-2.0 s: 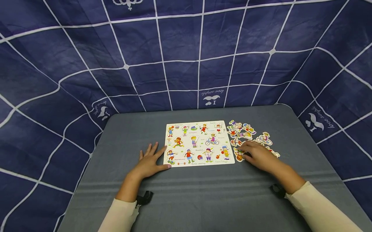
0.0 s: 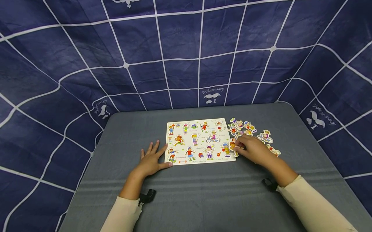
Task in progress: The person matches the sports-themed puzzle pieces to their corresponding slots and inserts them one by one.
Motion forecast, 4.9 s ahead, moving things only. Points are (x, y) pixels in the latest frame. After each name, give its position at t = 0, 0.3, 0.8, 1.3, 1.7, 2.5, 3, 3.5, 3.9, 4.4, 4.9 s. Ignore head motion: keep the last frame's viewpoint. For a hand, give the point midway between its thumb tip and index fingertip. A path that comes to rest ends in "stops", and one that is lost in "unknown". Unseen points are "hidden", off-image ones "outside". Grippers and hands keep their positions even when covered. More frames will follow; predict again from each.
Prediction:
orange running child puzzle piece: (234, 148) (229, 147) (223, 145) (216, 142) (211, 142) (199, 140) (190, 139) (182, 140) (179, 140) stops
right hand: (235, 149) (232, 148) (225, 147) (217, 145) (211, 144) (199, 141) (189, 140) (181, 140) (178, 141) stops

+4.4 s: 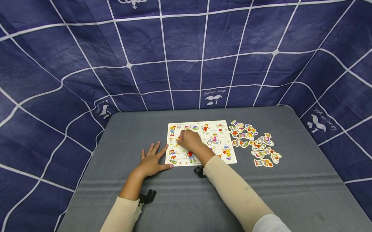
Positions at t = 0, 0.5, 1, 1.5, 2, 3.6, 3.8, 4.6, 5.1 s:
right hand: (177, 142) (177, 142) (179, 140) (182, 138) (188, 136) (218, 135) (222, 135) (235, 136) (237, 141)

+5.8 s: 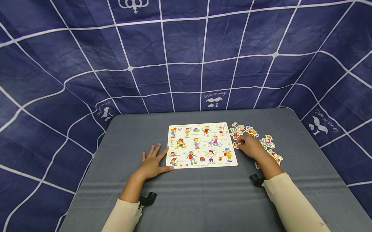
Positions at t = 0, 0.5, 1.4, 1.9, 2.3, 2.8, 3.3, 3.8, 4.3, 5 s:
skateboarding child puzzle piece: (238, 145) (238, 144) (239, 144) (237, 143) (234, 143) (229, 143) (224, 144) (214, 145) (206, 147) (192, 151)
right hand: (238, 146) (238, 145) (238, 142) (237, 141) (234, 141) (228, 142) (221, 143) (212, 143) (202, 145) (189, 149)

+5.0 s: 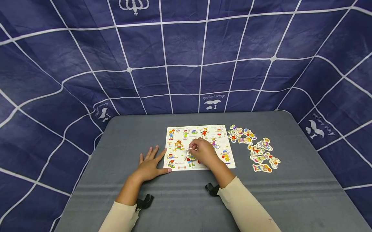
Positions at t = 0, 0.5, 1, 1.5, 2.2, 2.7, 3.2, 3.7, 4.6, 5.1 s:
skateboarding child puzzle piece: (191, 153) (182, 157) (174, 159) stops
right hand: (187, 151) (176, 156) (169, 158) (168, 160) (167, 161) (168, 158) (171, 153) (179, 151) (206, 147) (221, 145)

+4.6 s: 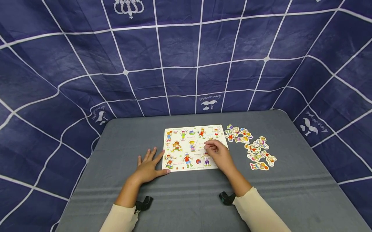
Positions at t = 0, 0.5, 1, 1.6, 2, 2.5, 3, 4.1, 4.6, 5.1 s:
basketball child puzzle piece: (259, 166) (259, 166) (259, 166) (259, 166) (259, 166) (259, 166) (255, 165) (259, 159) (257, 156) (254, 153)
right hand: (203, 147) (218, 145) (234, 145) (250, 150) (256, 157) (258, 165) (258, 168) (259, 160) (256, 156) (254, 154)

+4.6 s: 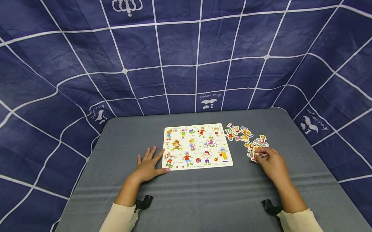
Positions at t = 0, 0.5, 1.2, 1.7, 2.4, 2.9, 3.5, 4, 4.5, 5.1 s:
basketball child puzzle piece: (257, 155) (254, 152) (247, 149) (239, 147) (231, 143) (228, 141) (218, 139) (210, 138) (200, 136) (190, 136)
right hand: (257, 155) (254, 153) (247, 150) (239, 148) (230, 145) (225, 143) (216, 140) (207, 139) (197, 139) (187, 137)

